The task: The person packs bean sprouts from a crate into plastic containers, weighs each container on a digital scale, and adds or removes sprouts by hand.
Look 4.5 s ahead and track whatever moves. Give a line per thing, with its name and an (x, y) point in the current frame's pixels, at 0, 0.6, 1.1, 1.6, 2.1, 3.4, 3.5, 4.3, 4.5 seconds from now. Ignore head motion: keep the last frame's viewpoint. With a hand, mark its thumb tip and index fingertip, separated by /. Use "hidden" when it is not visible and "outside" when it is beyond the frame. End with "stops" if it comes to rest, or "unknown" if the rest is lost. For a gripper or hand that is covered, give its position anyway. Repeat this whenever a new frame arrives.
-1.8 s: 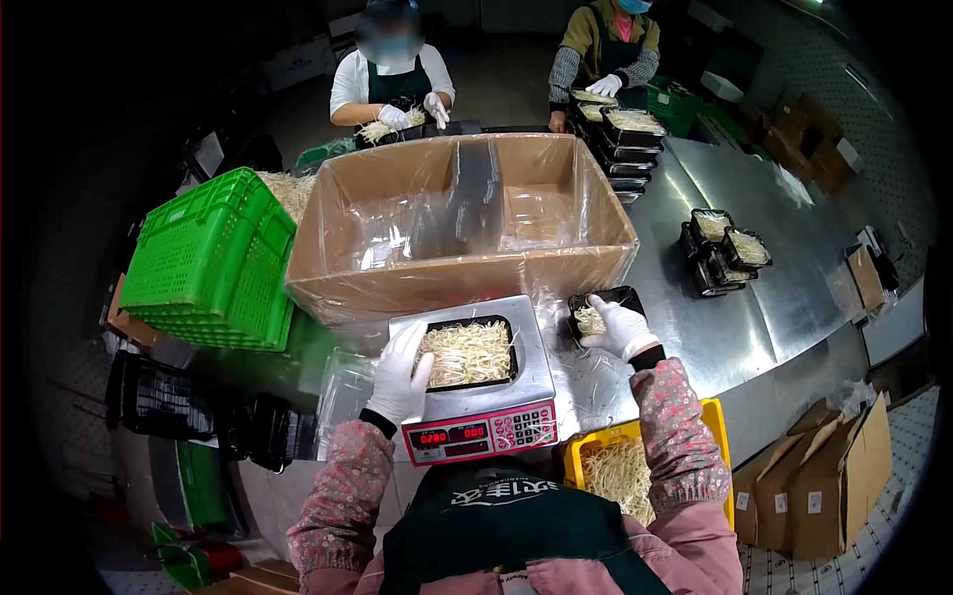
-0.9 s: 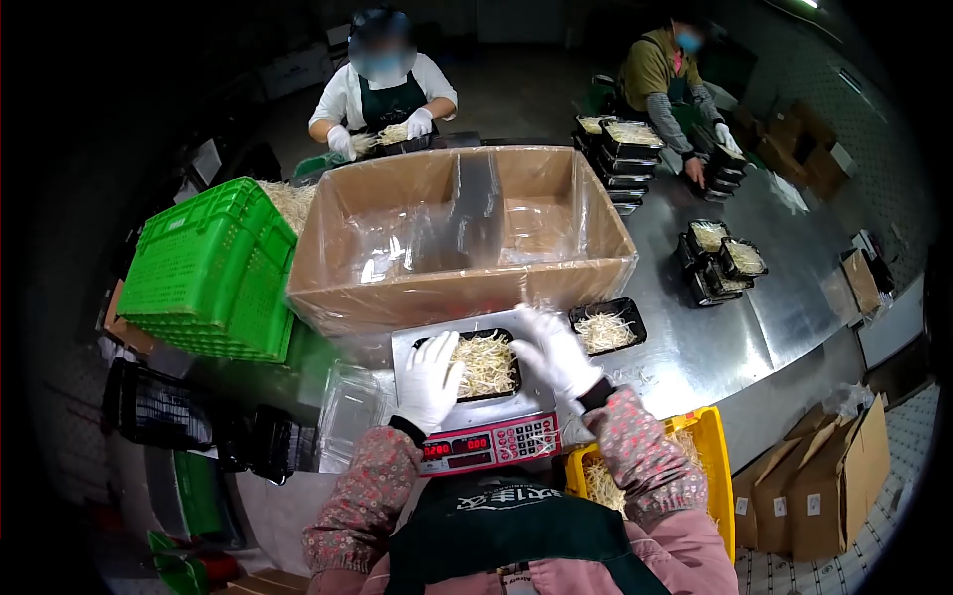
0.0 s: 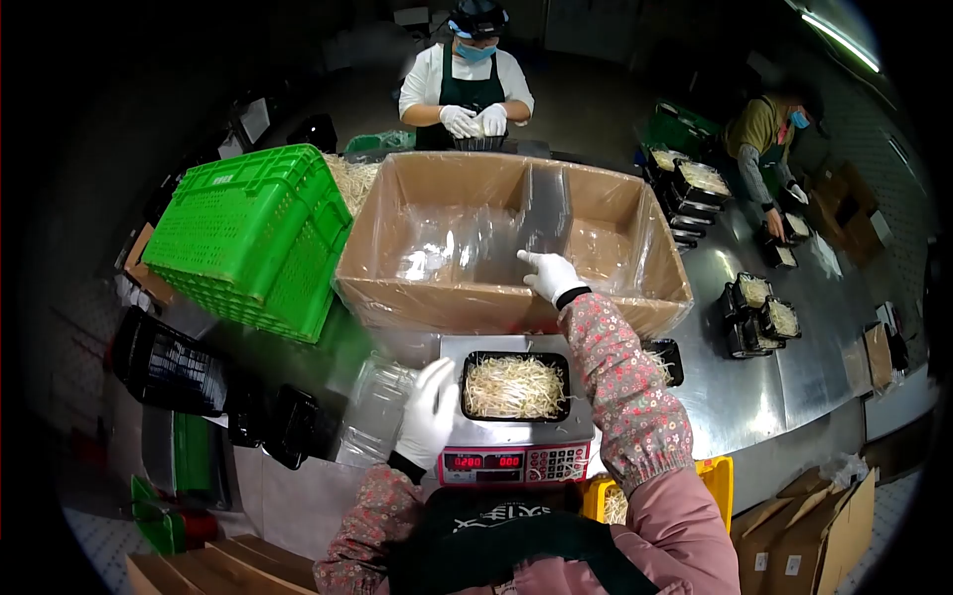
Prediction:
black plastic container: (515, 387) (515, 387) (515, 387) (515, 387) (516, 391) (756, 390) (753, 381) stops
clear plastic lid: hidden (538, 361) (542, 366) (514, 379) (517, 390) (759, 388) (756, 379) stops
yellow crate of bean sprouts: (655, 518) (655, 518) (655, 518) (655, 518) (655, 518) (655, 518) (655, 518) (654, 565) (652, 563)
left hand: (453, 389)/(450, 366) (444, 350)/(458, 333) (426, 365)/(421, 347) (468, 354)/(464, 348) (467, 384)/(462, 379) (623, 465)/(645, 444) (626, 455)/(643, 438) (642, 495)/(658, 469) (636, 490)/(652, 467)
right hand: (526, 280)/(520, 253) (599, 374)/(584, 337) (648, 368)/(651, 359) (556, 357)/(561, 353) (565, 379)/(571, 385) (757, 400)/(760, 402) (759, 393)/(759, 393) outside outside

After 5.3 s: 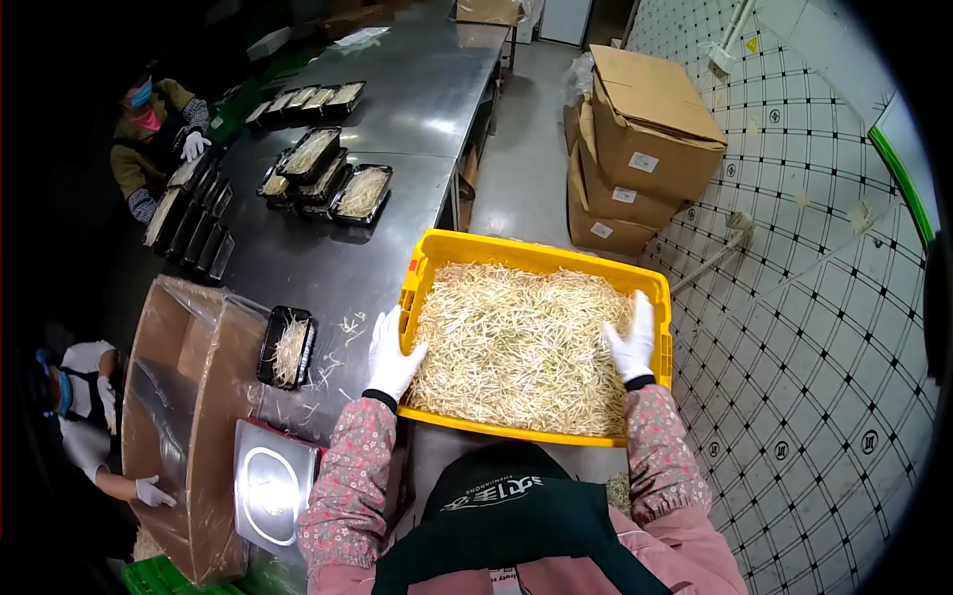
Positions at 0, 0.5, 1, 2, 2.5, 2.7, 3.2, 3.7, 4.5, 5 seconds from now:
handful of bean sprouts: hidden hidden hidden hidden hidden hidden hidden hidden (563, 331) (568, 293)
left hand: (421, 346)/(393, 309) (488, 371)/(483, 345) (500, 408)/(486, 349) (449, 386)/(458, 360) (533, 390)/(564, 332) (549, 363)/(597, 311) (546, 343)/(571, 331) (538, 366)/(533, 338) (376, 401)/(362, 385) outside
right hand: (605, 325)/(639, 293) (489, 363)/(490, 339) (508, 363)/(512, 322) (576, 367)/(585, 343) (571, 392)/(608, 329) (584, 385)/(616, 320) (635, 339)/(634, 329) (569, 343)/(590, 313) (560, 353)/(570, 321) (578, 305)/(578, 285)

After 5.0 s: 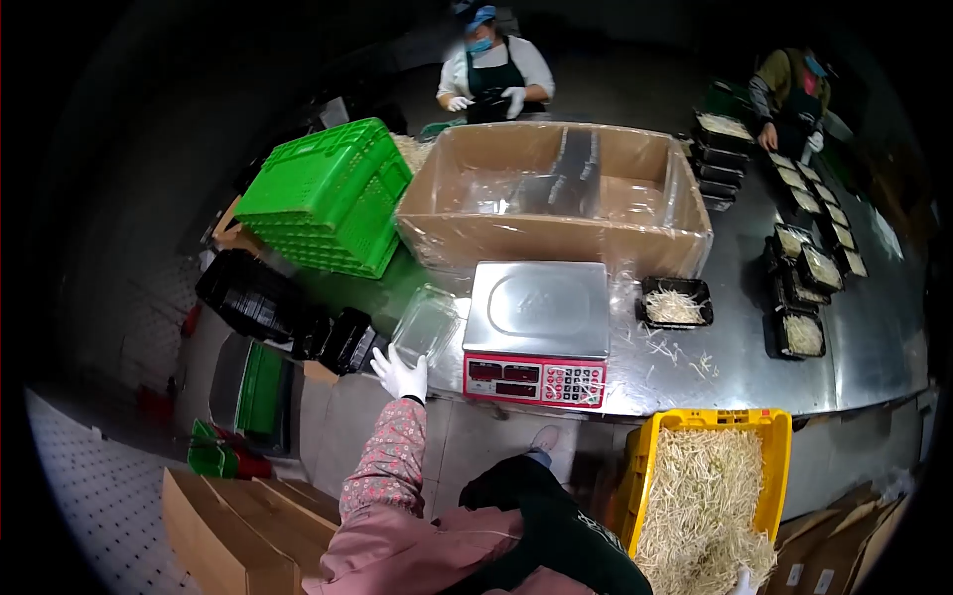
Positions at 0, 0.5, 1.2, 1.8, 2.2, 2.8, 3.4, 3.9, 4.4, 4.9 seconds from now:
black plastic container: (351, 341) (343, 340) (561, 291) (548, 281) stops
handful of bean sprouts: (749, 556) (761, 535) (539, 289) (545, 278) stops
handful of bean sprouts: hidden hidden hidden hidden hidden hidden hidden hidden (770, 505) (695, 581)
left hand: (422, 359)/(391, 345) (348, 369)/(344, 367) (513, 317)/(511, 312) (532, 300)/(540, 267) (534, 295)/(546, 266) (604, 337)/(627, 321) (707, 484)/(754, 454) (689, 484)/(716, 467) (759, 501)/(775, 488) (648, 558)/(670, 564)
right hand: (741, 568)/(756, 562) (750, 535)/(765, 525) (546, 308)/(544, 261) (535, 290)/(550, 265) (557, 279)/(559, 282) (711, 448)/(750, 449) (707, 483)/(730, 478) (698, 522)/(735, 485) (759, 536)/(782, 519) outside

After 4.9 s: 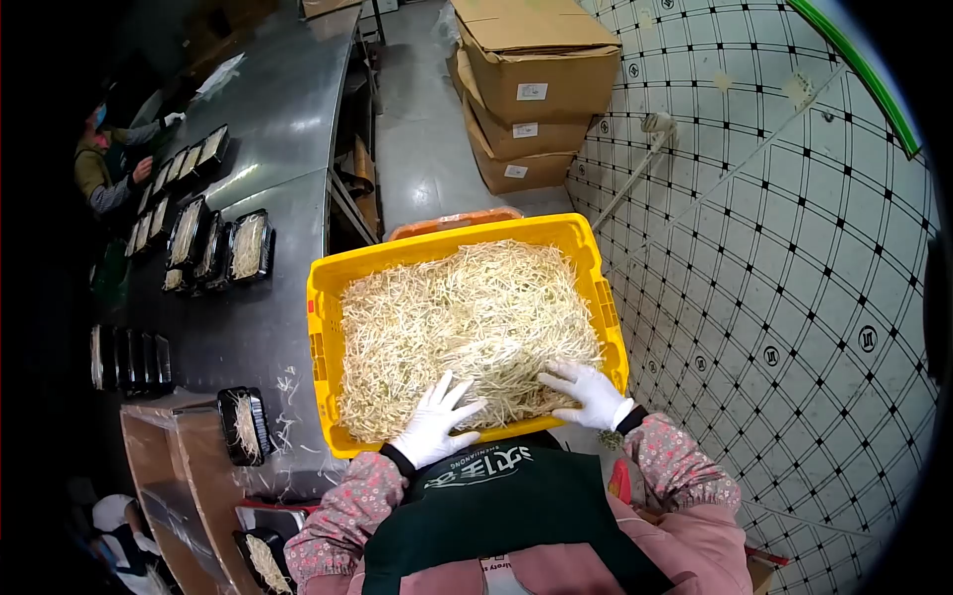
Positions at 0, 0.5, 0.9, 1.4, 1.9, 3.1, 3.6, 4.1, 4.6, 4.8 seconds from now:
handful of bean sprouts: (503, 350) (500, 336) (505, 311) (523, 319) (514, 335) (493, 308) (285, 411) (253, 580) stops
left hand: (476, 436)/(481, 403) (479, 377)/(459, 324) (473, 398)/(498, 359) (498, 338)/(490, 297) (478, 368)/(484, 323) (271, 454)/(265, 456) (272, 581)/(259, 581) (262, 593)/(247, 594) (265, 578)/(247, 572) (267, 578)/(250, 573)
right hand: (556, 413)/(540, 377) (536, 348)/(504, 315) (528, 331)/(515, 287) (555, 334)/(547, 306) (534, 339)/(530, 284) (511, 336)/(504, 295) (316, 420)/(281, 385) (279, 579)/(253, 580) (251, 544)/(244, 544) (244, 542)/(244, 540)

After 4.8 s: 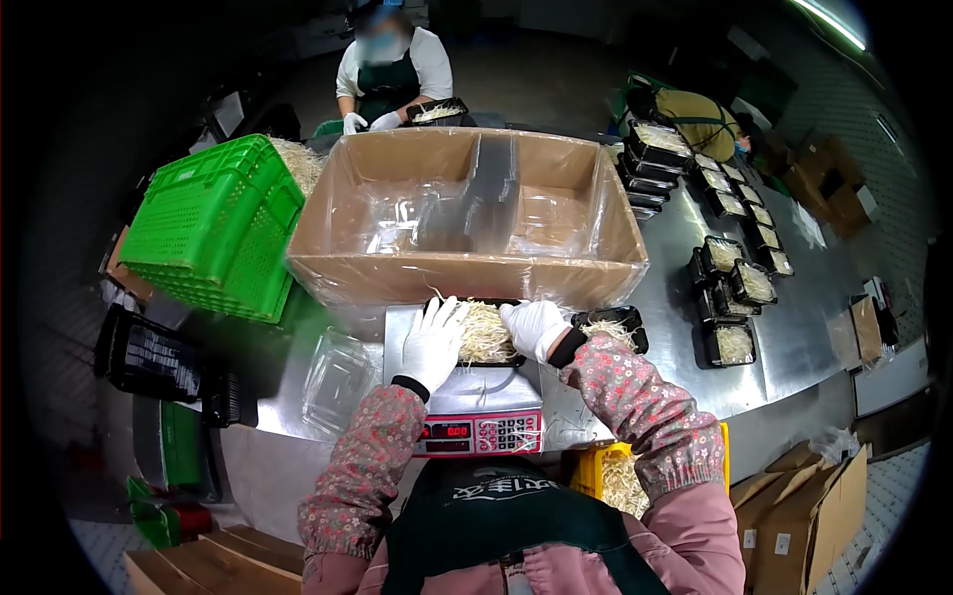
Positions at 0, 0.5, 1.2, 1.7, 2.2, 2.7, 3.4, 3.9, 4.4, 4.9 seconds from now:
clear plastic lid: hidden hidden hidden hidden hidden hidden hidden (451, 225) (439, 312) (484, 326)
left hand: (460, 333)/(464, 306) (415, 314)/(407, 282) (415, 380)/(379, 312) (496, 354)/(485, 305) (432, 369)/(407, 302) (486, 358)/(473, 302) (503, 341)/(487, 314) (405, 339)/(401, 326) (343, 285)/(382, 277) (438, 351)/(417, 305)
right hand: (515, 323)/(514, 320) (621, 331)/(621, 311) (557, 361)/(556, 342) (520, 326)/(522, 328) (596, 348)/(606, 330) (484, 355)/(491, 302) (489, 300)/(495, 283) (454, 233)/(458, 228) (499, 290)/(482, 276) (548, 324)/(545, 290)

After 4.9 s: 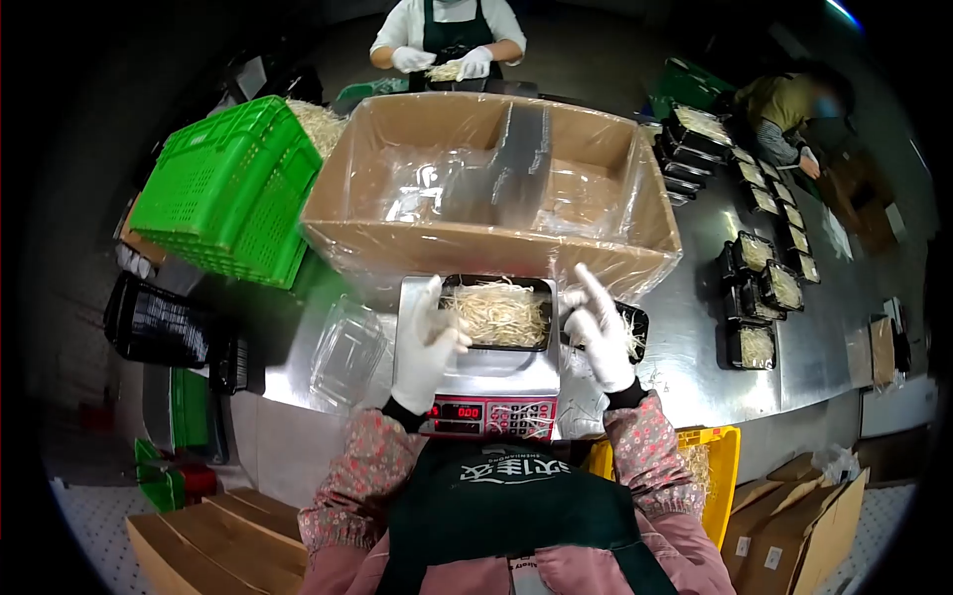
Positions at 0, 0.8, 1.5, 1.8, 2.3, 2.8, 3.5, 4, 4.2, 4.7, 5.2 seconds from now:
clear plastic lid: (506, 309) (467, 295) (500, 309) (494, 313) (495, 312) (494, 318) (477, 312) (449, 348) (457, 342) (494, 348) (491, 317)
left hand: (454, 333)/(434, 281) (441, 270)/(458, 263) (456, 281)/(452, 264) (446, 291)/(450, 284) (449, 295)/(445, 280) (448, 309)/(441, 301) (361, 298)/(362, 276) (363, 340)/(418, 321) (386, 353)/(394, 329) (439, 375)/(432, 340) (444, 294)/(444, 286)
right hand: (575, 312)/(575, 274) (614, 311)/(615, 304) (546, 284)/(551, 278) (533, 284)/(533, 288) (539, 278)/(543, 294) (538, 281)/(539, 284) (565, 311)/(569, 291) (505, 351)/(489, 344) (534, 357)/(518, 350) (571, 341)/(568, 305) (531, 287)/(529, 284)

